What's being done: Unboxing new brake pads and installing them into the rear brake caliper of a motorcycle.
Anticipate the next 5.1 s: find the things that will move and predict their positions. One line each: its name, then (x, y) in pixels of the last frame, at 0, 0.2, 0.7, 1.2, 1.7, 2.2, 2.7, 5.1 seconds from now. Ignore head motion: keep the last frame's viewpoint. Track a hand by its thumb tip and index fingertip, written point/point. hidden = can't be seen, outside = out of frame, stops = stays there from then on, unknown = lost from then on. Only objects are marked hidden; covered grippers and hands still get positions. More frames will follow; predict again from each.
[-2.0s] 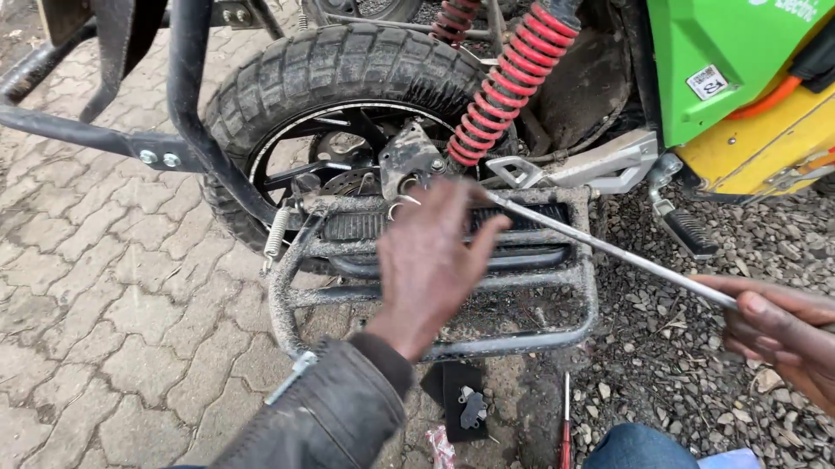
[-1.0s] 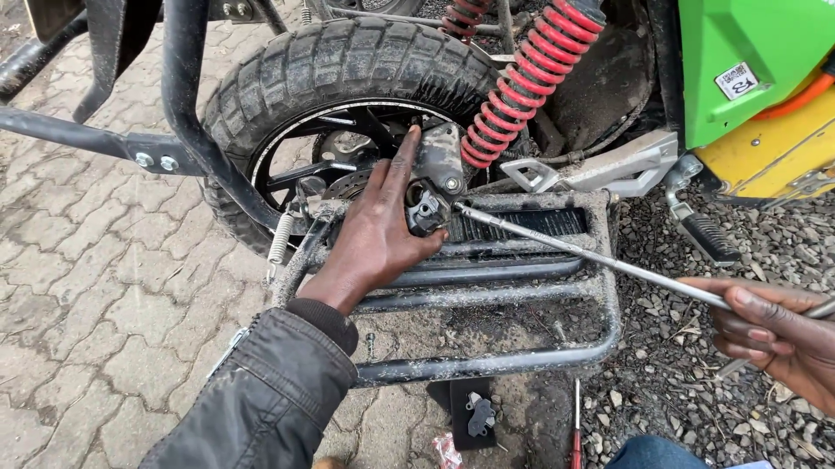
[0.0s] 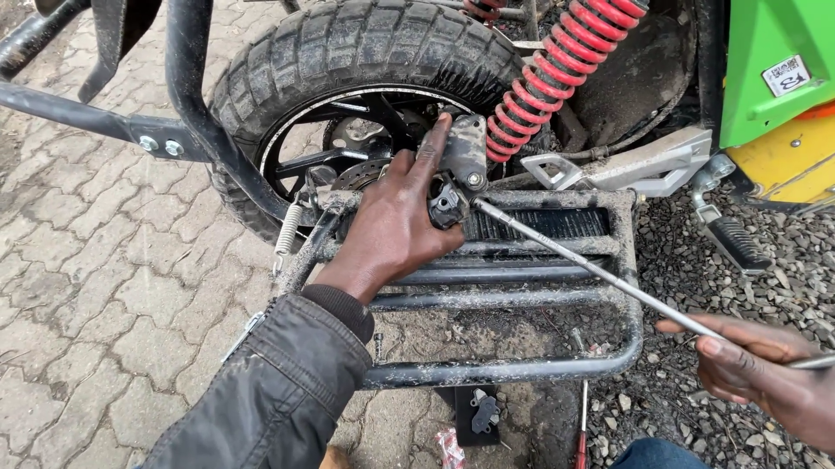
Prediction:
long metal T-handle socket wrench: (629, 288) (623, 289) (616, 289) (615, 289) (623, 291) (703, 285) (527, 431) (527, 431)
brake caliper with metal bracket: (454, 180) (457, 180) (457, 183) (444, 179) (443, 181) (446, 175) (498, 208) (476, 243)
left hand: (470, 240)/(444, 117) (466, 239)/(445, 117) (461, 238)/(444, 118) (451, 237)/(406, 122) (451, 238)/(398, 150) (459, 244)/(402, 144) (501, 277)/(485, 176) outside
right hand: (704, 343)/(662, 321) (690, 349)/(654, 326) (683, 362)/(665, 307) (689, 353)/(676, 303) (695, 343)/(688, 296) (789, 371)/(768, 328) outside unknown

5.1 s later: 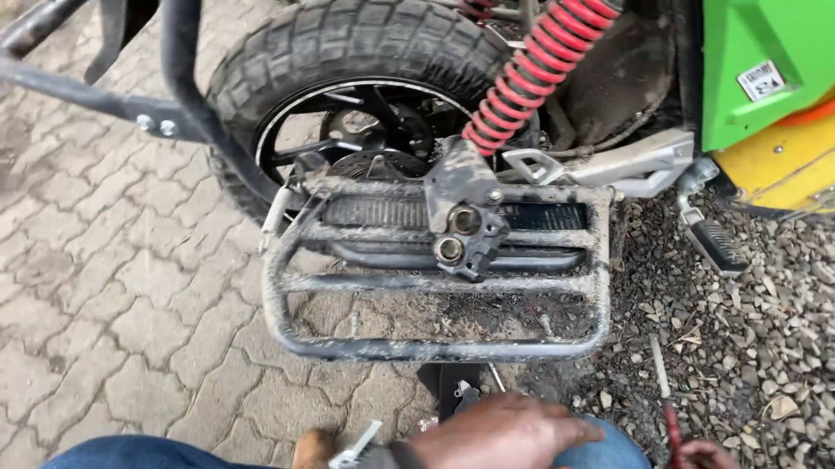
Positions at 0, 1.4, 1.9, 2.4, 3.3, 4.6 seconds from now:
brake caliper with metal bracket: (465, 219) (514, 228) (505, 229) stops
red-handled screwdriver: hidden (566, 201) (542, 175) (550, 158) (559, 180) (572, 179)
left hand: (580, 468)/(601, 436) (493, 281)/(494, 187) (497, 280)/(494, 186) (503, 280)/(500, 178) (457, 265)/(452, 266) (515, 279)/(454, 191)

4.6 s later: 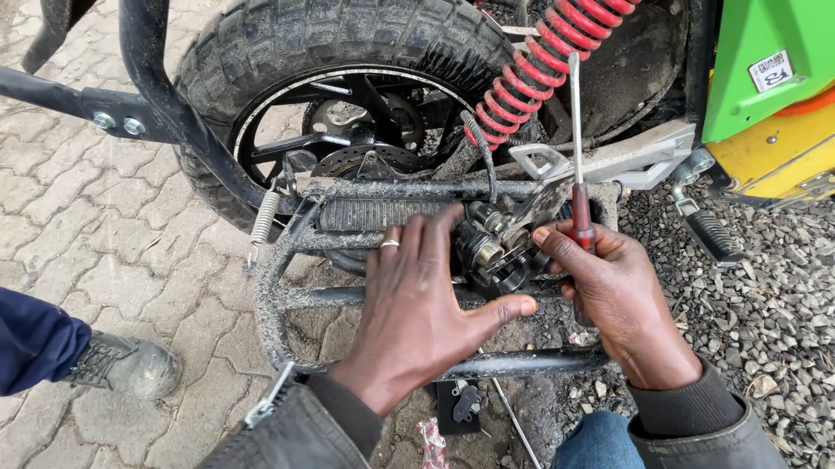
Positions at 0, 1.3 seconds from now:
brake caliper with metal bracket: (506, 241) (478, 220)
red-handled screwdriver: (579, 185) (582, 154)
left hand: (531, 301)/(457, 204) (466, 285)/(441, 184)
right hand: (540, 232)/(541, 237) (566, 205)/(576, 230)

